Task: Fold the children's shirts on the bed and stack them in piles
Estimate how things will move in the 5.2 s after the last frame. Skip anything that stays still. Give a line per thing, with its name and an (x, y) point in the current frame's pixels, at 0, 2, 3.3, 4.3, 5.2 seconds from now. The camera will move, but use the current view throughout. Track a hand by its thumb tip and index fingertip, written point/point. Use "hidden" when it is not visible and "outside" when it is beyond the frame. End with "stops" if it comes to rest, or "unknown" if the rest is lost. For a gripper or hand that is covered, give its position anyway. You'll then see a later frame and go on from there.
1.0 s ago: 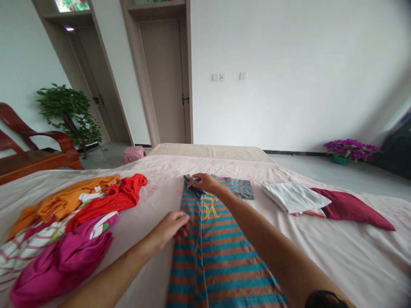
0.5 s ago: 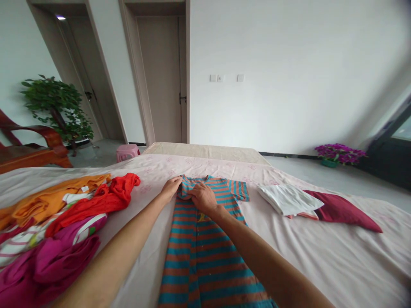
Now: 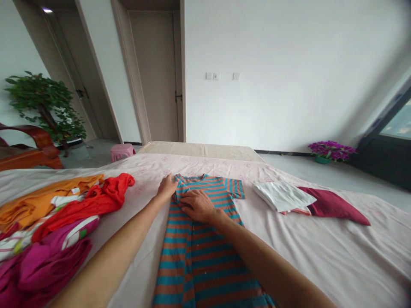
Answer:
teal and orange striped shirt: (200, 240) (200, 246) (198, 245) (197, 248) (194, 214)
right hand: (183, 208)/(180, 204) (217, 244)/(209, 230) (207, 212)/(202, 198) unknown

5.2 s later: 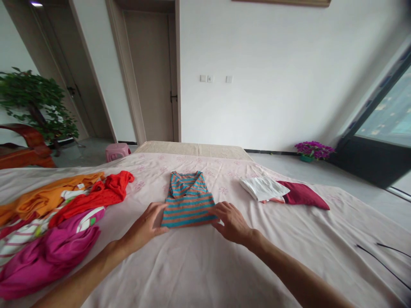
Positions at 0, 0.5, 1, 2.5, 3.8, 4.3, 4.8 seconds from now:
teal and orange striped shirt: (188, 202) (187, 210) (185, 212) (186, 211) hidden (268, 188) (268, 188)
left hand: (166, 225)/(168, 206) (156, 227)/(163, 225) (165, 196)/(167, 197) (175, 192)/(174, 190) (171, 207)/(170, 202) (169, 208)/(171, 203) (151, 211)/(158, 204)
right hand: (215, 220)/(209, 211) (218, 226)/(212, 228) (207, 192)/(204, 189) (184, 203)/(181, 187) unknown

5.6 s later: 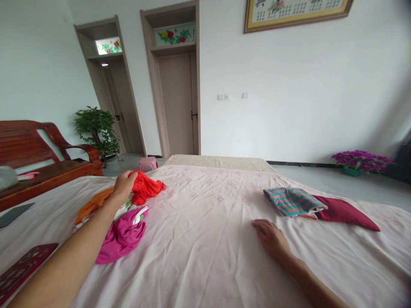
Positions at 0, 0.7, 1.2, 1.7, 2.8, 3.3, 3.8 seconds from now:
red tie-front shirt: (145, 187) (212, 247) (216, 235) (200, 222) (201, 202) (189, 175) (220, 223)
left hand: (144, 171)/(143, 175) (181, 226)/(186, 217) (186, 209)/(185, 210) (191, 201)/(193, 202) (190, 176)/(190, 175) (165, 159)/(168, 158) (209, 242)/(210, 236)
right hand: (261, 231)/(253, 225) (249, 235)/(243, 219) (253, 204)/(249, 207) (226, 221)/(220, 210) (235, 183)/(232, 184) (240, 174)/(236, 174) (249, 187)/(247, 185)

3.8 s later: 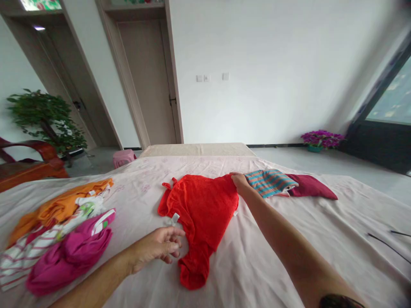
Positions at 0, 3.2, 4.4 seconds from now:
red tie-front shirt: (200, 214) hidden (199, 195)

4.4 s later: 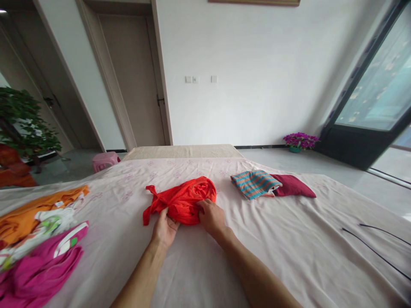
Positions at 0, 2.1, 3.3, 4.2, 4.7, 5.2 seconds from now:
red tie-front shirt: (185, 200) (184, 201) (204, 209) (206, 220) (187, 225) (186, 220)
left hand: (170, 206)/(173, 201) (174, 200)/(179, 204) (171, 226)/(173, 227) (192, 236)/(202, 224) (163, 206)/(164, 216) (177, 191)/(179, 194)
right hand: (202, 211)/(196, 206) (193, 206)/(194, 206) (256, 182)/(247, 179) (194, 190)/(199, 192) (205, 179)/(204, 178) (205, 190)/(204, 185)

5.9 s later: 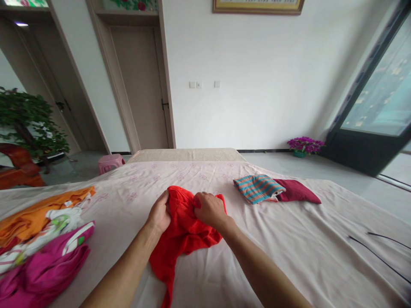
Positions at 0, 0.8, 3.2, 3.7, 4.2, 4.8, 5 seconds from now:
red tie-front shirt: (185, 224) (196, 222) (173, 225) (177, 224) (176, 225) stops
left hand: (173, 188)/(176, 192) (189, 194)/(187, 192) (131, 175)/(132, 176) (135, 217)/(132, 212) (124, 263)/(128, 247) (160, 266)/(162, 267) (164, 259)/(165, 257)
right hand: (197, 207)/(194, 202) (193, 183)/(194, 188) (218, 174)/(217, 175) (220, 206)/(220, 202) (222, 245)/(215, 230) (193, 281)/(196, 273) (194, 260)/(191, 261)

